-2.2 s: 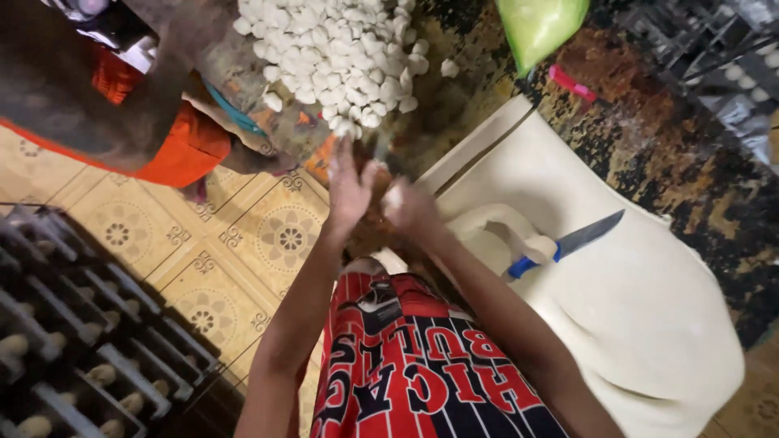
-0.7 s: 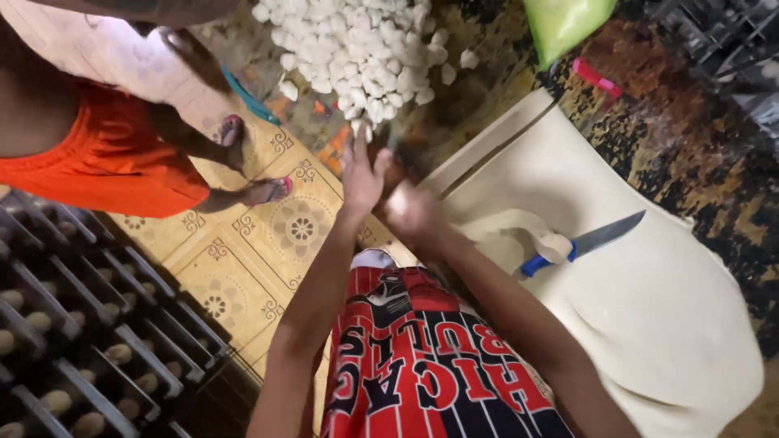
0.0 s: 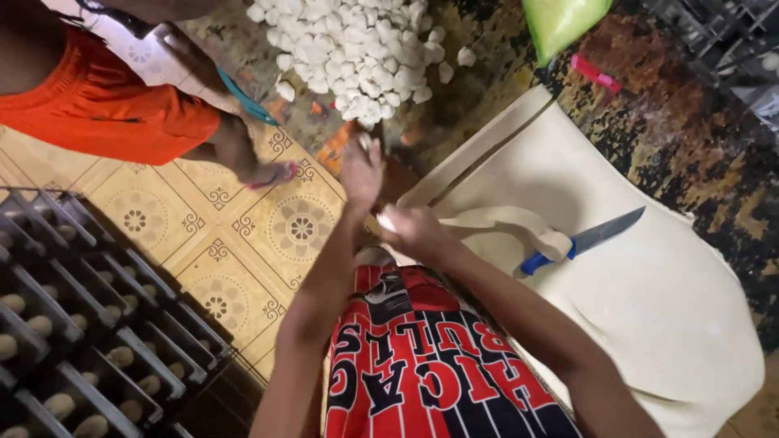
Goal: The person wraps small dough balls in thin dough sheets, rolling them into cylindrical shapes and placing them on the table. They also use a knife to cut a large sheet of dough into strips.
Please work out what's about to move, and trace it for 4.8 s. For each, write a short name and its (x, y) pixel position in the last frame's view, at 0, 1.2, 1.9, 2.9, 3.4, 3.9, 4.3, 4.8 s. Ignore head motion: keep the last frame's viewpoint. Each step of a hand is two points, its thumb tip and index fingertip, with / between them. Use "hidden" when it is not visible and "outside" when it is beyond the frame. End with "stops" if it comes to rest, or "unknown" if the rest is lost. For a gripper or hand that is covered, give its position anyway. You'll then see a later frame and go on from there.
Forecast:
curled dough strip: (499, 217) (508, 220) (511, 225) (514, 219) (515, 230) (506, 231) (501, 234) (500, 229)
left hand: (376, 144)/(363, 142) (417, 201)/(409, 210) (416, 204)/(408, 211) (406, 150)/(400, 165) (434, 199)/(425, 210) (427, 192)/(425, 177) (416, 179)/(406, 194) (424, 200)/(419, 201)
right hand: (375, 236)/(391, 226) (400, 225)/(416, 210) (414, 221)/(420, 211) (413, 232)/(413, 227) (434, 222)/(438, 213) (420, 216)/(424, 190) (415, 217)/(422, 213) (420, 226)/(434, 207)

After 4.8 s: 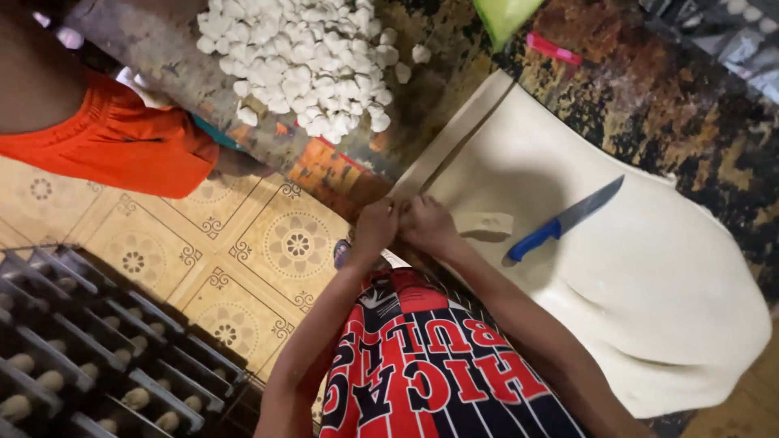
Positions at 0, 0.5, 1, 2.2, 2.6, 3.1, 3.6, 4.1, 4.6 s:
curled dough strip: (480, 223) (476, 234) (471, 232) (401, 205) (397, 223) hidden hidden hidden hidden
left hand: (399, 205)/(396, 207) (382, 167)/(354, 129) (393, 185)/(387, 202) (393, 206)/(391, 207) (384, 161)/(380, 180) (400, 192)/(393, 207) (388, 157)/(374, 129) (391, 176)/(384, 196) (404, 204)/(403, 197)
right hand: (400, 231)/(412, 211) (402, 192)/(410, 188) (398, 224)/(405, 218) (402, 212)/(400, 195) (394, 229)/(408, 224) (401, 223)/(402, 203) (395, 189)/(407, 162) (398, 226)/(402, 220) (396, 209)/(409, 194)

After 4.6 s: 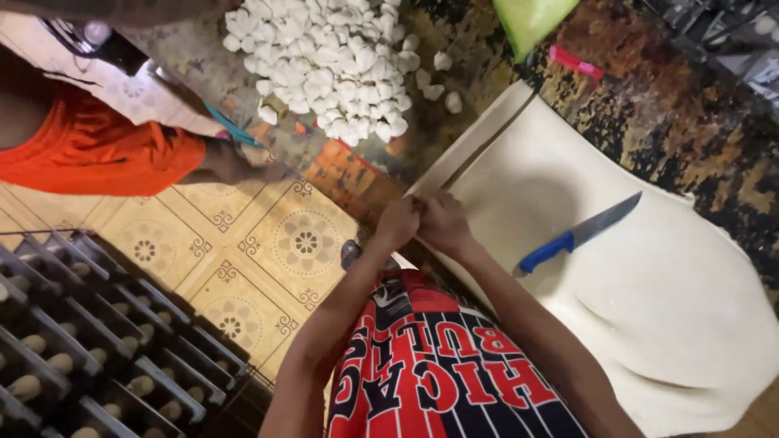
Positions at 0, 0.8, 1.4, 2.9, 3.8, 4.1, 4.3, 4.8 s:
long dough strip: (470, 139) (470, 139) (470, 139) (470, 139) (462, 144) (378, 172) (371, 162) (403, 188)
left hand: (418, 210)/(417, 203) (410, 219)/(417, 202) (387, 135)/(365, 111) (392, 176)/(387, 177) (483, 93)/(483, 77) (303, 178)/(307, 177) (303, 191)/(297, 176) (306, 191)/(308, 204)
right hand: (411, 214)/(424, 200) (410, 227)/(409, 197) (389, 228)/(383, 213) (464, 201)/(472, 200) (443, 183)/(457, 169) (403, 182)/(441, 174) (394, 185)/(412, 170) (409, 190)/(409, 173)

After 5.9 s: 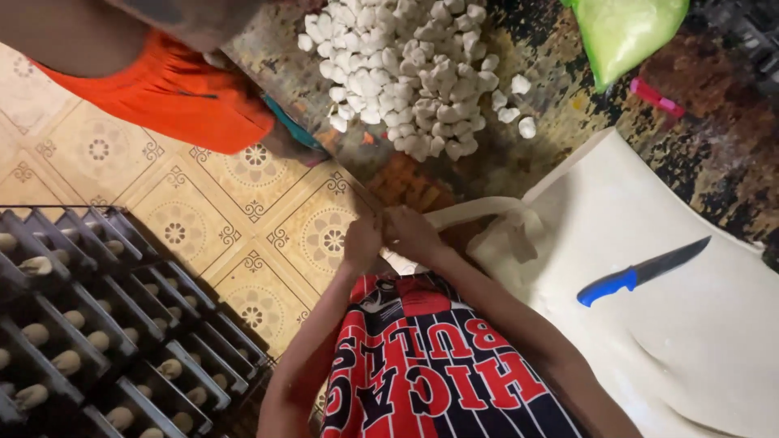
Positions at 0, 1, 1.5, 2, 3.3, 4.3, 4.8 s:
long dough strip: (484, 207) (488, 204) (496, 207) (494, 217) stops
left hand: (383, 216)/(378, 229) (387, 194)/(383, 212) (390, 217)/(391, 212) (381, 172)/(361, 150) (388, 182)/(380, 199) (394, 181)/(399, 160) (393, 183)/(384, 188)
right hand: (385, 244)/(383, 219) (385, 228)/(395, 222) (399, 226)/(403, 208) (368, 220)/(396, 224) (391, 227)/(404, 220) (398, 224)/(396, 212) (396, 238)/(398, 233)

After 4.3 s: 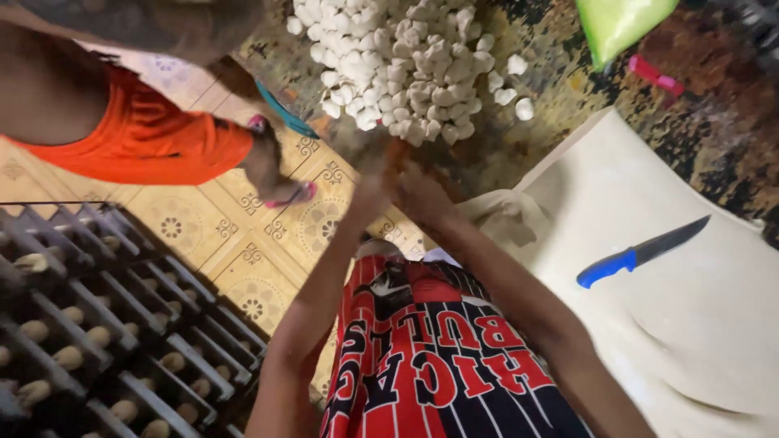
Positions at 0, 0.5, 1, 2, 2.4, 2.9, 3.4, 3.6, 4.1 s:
long dough strip: (493, 202) (492, 199) (492, 206) (482, 218) (487, 218) (500, 221) (492, 221) stops
left hand: (391, 162)/(395, 141) (389, 166)/(381, 172) (404, 197)/(396, 204) (382, 149)/(369, 152) (418, 186)/(410, 209) (411, 174)/(409, 156) (410, 167)/(404, 183) (400, 145)/(374, 110) (429, 183)/(415, 200)
right hand: (395, 207)/(393, 196) (394, 222)/(395, 217) (400, 202)/(408, 208) (379, 232)/(391, 223) (416, 225)/(423, 204) (400, 182)/(416, 162) (418, 212)/(422, 209) (417, 181)/(420, 175) (413, 217)/(423, 212)

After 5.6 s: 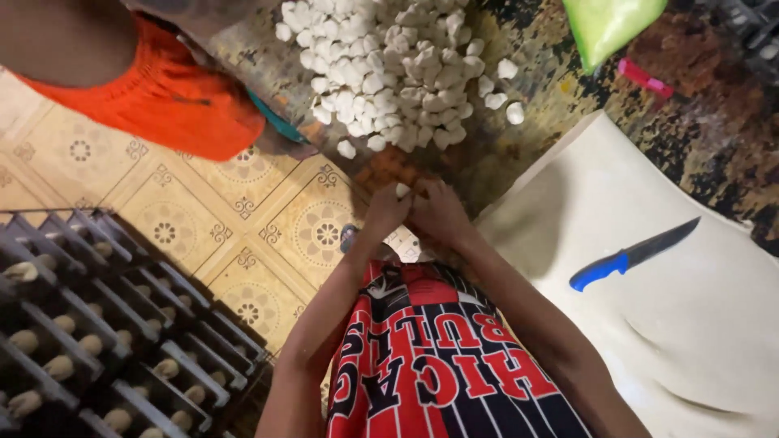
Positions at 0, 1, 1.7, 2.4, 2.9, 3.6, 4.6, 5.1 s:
left hand: (411, 194)/(405, 188) (421, 171)/(413, 146) (409, 154)/(403, 176) (417, 182)/(406, 197) (427, 164)/(412, 131) (408, 140)/(400, 118) (413, 141)/(395, 99) (429, 190)/(413, 206)
right hand: (410, 201)/(415, 197) (419, 191)/(432, 160) (415, 216)/(414, 213) (413, 216)/(423, 211) (446, 189)/(445, 154) (398, 213)/(413, 210) (420, 185)/(438, 156) (413, 227)/(420, 210)

